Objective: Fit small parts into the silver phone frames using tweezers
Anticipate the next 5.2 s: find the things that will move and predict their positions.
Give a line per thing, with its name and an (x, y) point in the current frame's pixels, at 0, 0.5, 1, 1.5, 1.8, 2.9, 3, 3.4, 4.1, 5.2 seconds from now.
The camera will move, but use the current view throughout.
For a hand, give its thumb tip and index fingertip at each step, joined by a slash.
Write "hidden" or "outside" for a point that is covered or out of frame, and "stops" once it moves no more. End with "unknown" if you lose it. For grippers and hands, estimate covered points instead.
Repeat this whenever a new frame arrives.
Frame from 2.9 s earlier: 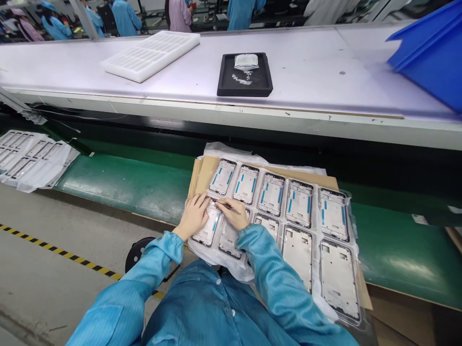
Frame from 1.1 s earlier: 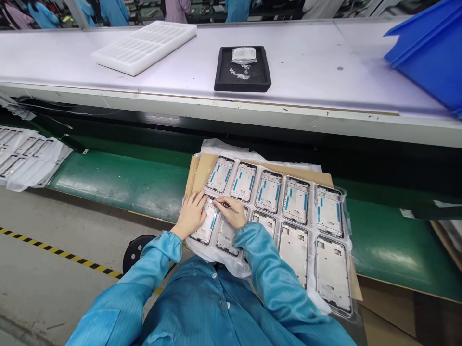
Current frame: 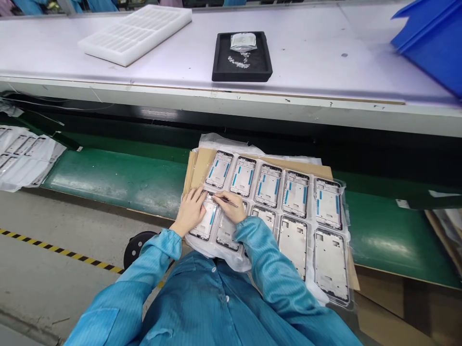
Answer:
metal tweezers: (223, 199) (231, 195) (237, 193) (271, 194) (296, 198) (298, 198) (305, 198) hidden hidden (291, 206)
tiny pale part: hidden hidden hidden hidden hidden (278, 19) (287, 23) (394, 295) outside hidden
left hand: (202, 206)/(208, 193) (203, 203)/(209, 192) (198, 203)/(206, 191) (197, 184)/(203, 168) (253, 47)/(252, 55) (281, 17)/(276, 14) (296, 20)/(278, 30) (409, 307)/(336, 271) outside (239, 233)/(238, 207)
right hand: (213, 197)/(213, 200) (217, 192)/(218, 195) (223, 194)/(224, 196) (254, 195)/(252, 197) (288, 198)/(278, 199) (296, 202)/(279, 200) (304, 200)/(284, 199) unknown

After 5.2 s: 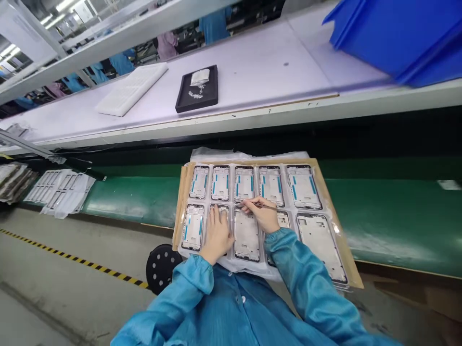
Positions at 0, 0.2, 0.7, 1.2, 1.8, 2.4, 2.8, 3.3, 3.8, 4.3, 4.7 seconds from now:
metal tweezers: (258, 204) (259, 203) (252, 207) (229, 210) (228, 209) (231, 210) (233, 210) (232, 208) (233, 213) (236, 209) (273, 201)
left hand: (226, 236)/(224, 211) (219, 236)/(216, 210) (209, 222)/(209, 211) (211, 219)/(210, 206) (211, 218)/(213, 207) (210, 219)/(213, 207) (211, 222)/(213, 208) (209, 223)/(213, 208) (209, 223)/(214, 209) (209, 222)/(213, 209) (206, 191)/(211, 179)
right hand: (242, 200)/(245, 205) (245, 200)/(246, 205) (237, 201)/(238, 207) (218, 208)/(220, 215) (219, 207)/(220, 214) (222, 206)/(223, 212) (223, 208)/(225, 215) (224, 208)/(225, 215) (224, 210)/(223, 217) (225, 205)/(226, 210) (258, 194)/(257, 198)

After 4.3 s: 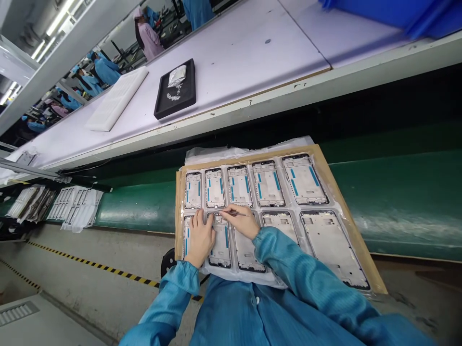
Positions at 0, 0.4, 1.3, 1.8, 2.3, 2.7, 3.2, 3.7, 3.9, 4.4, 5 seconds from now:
metal tweezers: (232, 213) (269, 203) (297, 199) (300, 202) hidden hidden outside (355, 310) (358, 309) (360, 295) (283, 187)
tiny pale part: hidden hidden hidden (163, 82) (193, 273) (217, 274) (234, 264) (244, 254) (243, 253) (250, 246) hidden
left hand: (208, 228)/(211, 214) (196, 199)/(200, 186) (174, 93)/(171, 88) (160, 82)/(162, 82) (181, 272)/(183, 258) (209, 278)/(208, 264) (229, 266)/(224, 260) (238, 251)/(236, 252) (237, 251)/(234, 251) (240, 244)/(236, 233) (251, 239)/(243, 211)
right hand: (219, 211)/(223, 216) (250, 197)/(252, 200) (281, 191)/(277, 197) (283, 193)/(280, 198) unknown

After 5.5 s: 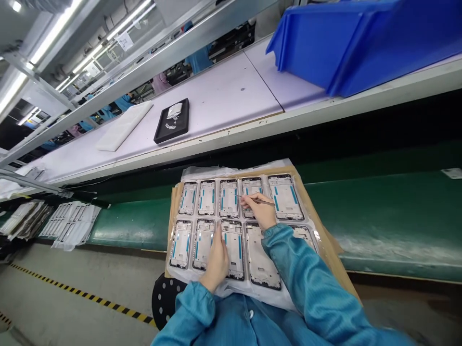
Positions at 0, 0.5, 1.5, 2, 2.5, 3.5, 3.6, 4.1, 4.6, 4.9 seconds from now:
metal tweezers: (257, 200) (242, 225) (244, 230) (249, 217) (249, 219) (245, 219) (247, 218) (288, 270) (300, 300) (322, 307)
tiny pale part: hidden hidden hidden hidden hidden hidden (165, 120) (216, 241) (228, 262) (244, 263)
left hand: (221, 244)/(221, 227) (221, 233)/(222, 221) (220, 240)/(227, 227) (217, 239)/(223, 225) (172, 127)/(173, 127) (168, 122)/(170, 118) (166, 121)/(167, 115) (212, 236)/(201, 215) (225, 261)/(211, 237) (240, 263)/(221, 225)
right hand: (242, 196)/(245, 201) (230, 224)/(234, 228) (231, 228)/(234, 234) (234, 215)/(240, 219) (232, 216)/(237, 223) (232, 215)/(237, 221) (232, 214)/(237, 221) (246, 260)/(252, 254) (251, 283)/(259, 292) (277, 291)/(291, 298)

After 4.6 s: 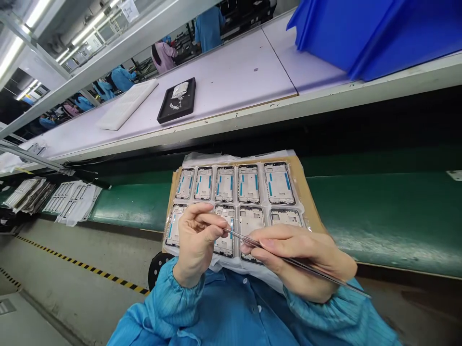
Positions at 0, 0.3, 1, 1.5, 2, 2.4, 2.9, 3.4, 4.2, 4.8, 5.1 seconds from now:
metal tweezers: (296, 262) (316, 269) (292, 206) (293, 205) (267, 207) (265, 208) (268, 209) (274, 204) hidden hidden (308, 243)
tiny pale part: (227, 230) (243, 232) hidden hidden hidden hidden hidden hidden hidden hidden hidden
left hand: (225, 228)/(212, 209) (239, 231)/(223, 199) (267, 243)/(255, 208) (243, 225)/(247, 211) (244, 220)/(241, 205) (244, 221)/(244, 207) (244, 222)/(245, 207) (245, 222)/(244, 207) (167, 112)/(164, 111) (168, 117)/(170, 115) (168, 108)/(166, 107)
right hand: (248, 250)/(257, 253) (273, 257)/(287, 260) (275, 196)/(276, 202) (274, 195)/(273, 200) (250, 206)/(255, 211) (251, 207)/(254, 211) (252, 207)/(255, 212) (256, 201)/(260, 206) unknown

